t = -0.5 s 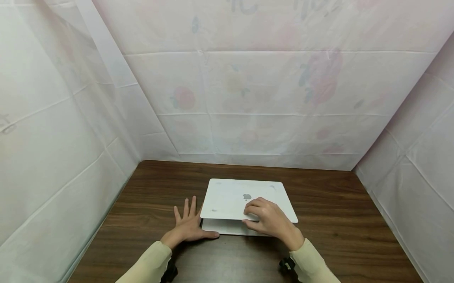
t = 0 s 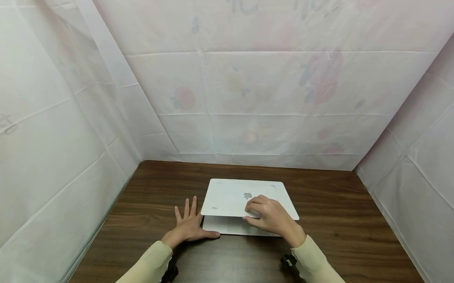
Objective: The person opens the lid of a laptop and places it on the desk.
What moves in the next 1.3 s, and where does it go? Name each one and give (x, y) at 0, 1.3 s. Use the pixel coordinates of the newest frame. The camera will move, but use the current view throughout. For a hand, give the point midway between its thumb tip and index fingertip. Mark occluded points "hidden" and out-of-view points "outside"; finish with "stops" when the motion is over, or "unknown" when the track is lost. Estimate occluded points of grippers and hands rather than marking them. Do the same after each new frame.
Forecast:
right hand: (239, 217) (240, 204)

